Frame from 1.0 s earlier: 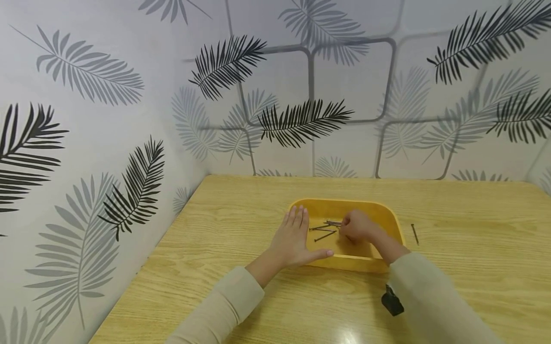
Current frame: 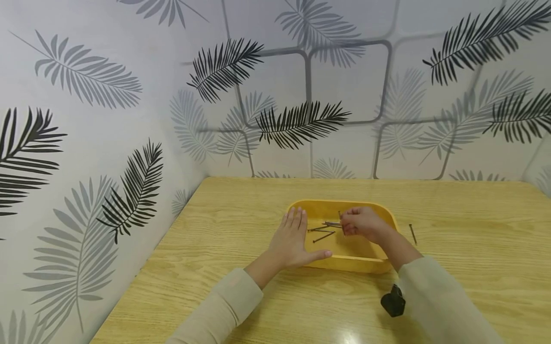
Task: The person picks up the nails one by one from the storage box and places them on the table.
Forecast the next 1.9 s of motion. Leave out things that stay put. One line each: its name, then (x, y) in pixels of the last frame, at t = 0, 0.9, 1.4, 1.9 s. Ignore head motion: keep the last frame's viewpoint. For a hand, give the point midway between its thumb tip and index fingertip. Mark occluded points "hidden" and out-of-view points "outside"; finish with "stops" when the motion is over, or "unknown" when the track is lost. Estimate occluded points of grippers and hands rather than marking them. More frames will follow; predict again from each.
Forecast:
dark metal nail: (342, 221) (361, 212) (379, 208) (400, 210)
right hand: (336, 217) (354, 205) (370, 202) (389, 203)

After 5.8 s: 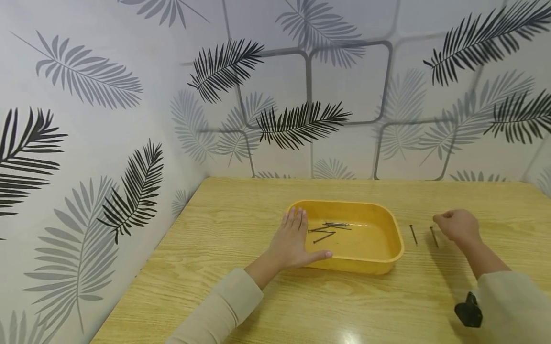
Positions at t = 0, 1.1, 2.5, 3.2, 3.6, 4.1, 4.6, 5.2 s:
dark metal nail: (325, 238) (325, 238) (325, 238) (325, 238) (324, 243) (324, 243) (329, 229) (333, 229)
right hand: (426, 215) (398, 194) (335, 212) (324, 228) (325, 233) (328, 238) (331, 231) (329, 228)

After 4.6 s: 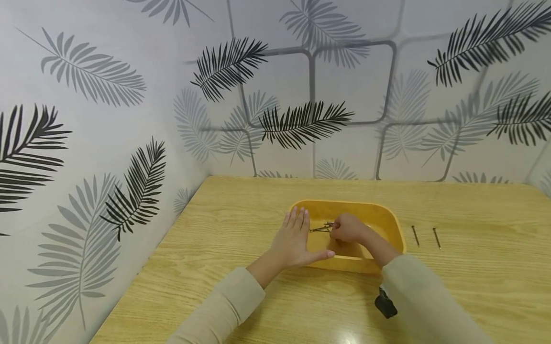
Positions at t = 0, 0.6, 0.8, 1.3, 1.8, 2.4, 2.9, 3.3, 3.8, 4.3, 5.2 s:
dark metal nail: (331, 229) (335, 229) (335, 228) (339, 225) (346, 216) (358, 211) (368, 208) (375, 206) (387, 205) (398, 208) (417, 211)
right hand: (333, 231) (331, 228) (331, 227) (335, 220) (341, 213) (352, 208) (360, 205) (367, 204) (377, 203) (387, 204) (403, 208)

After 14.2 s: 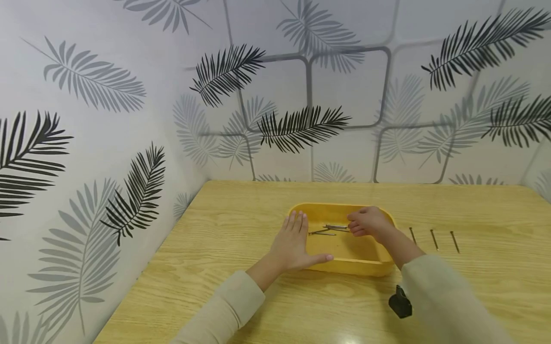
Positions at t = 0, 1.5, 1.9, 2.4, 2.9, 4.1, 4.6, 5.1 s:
right hand: (344, 214) (321, 222) (323, 227) (322, 231) (322, 234) (328, 236) stops

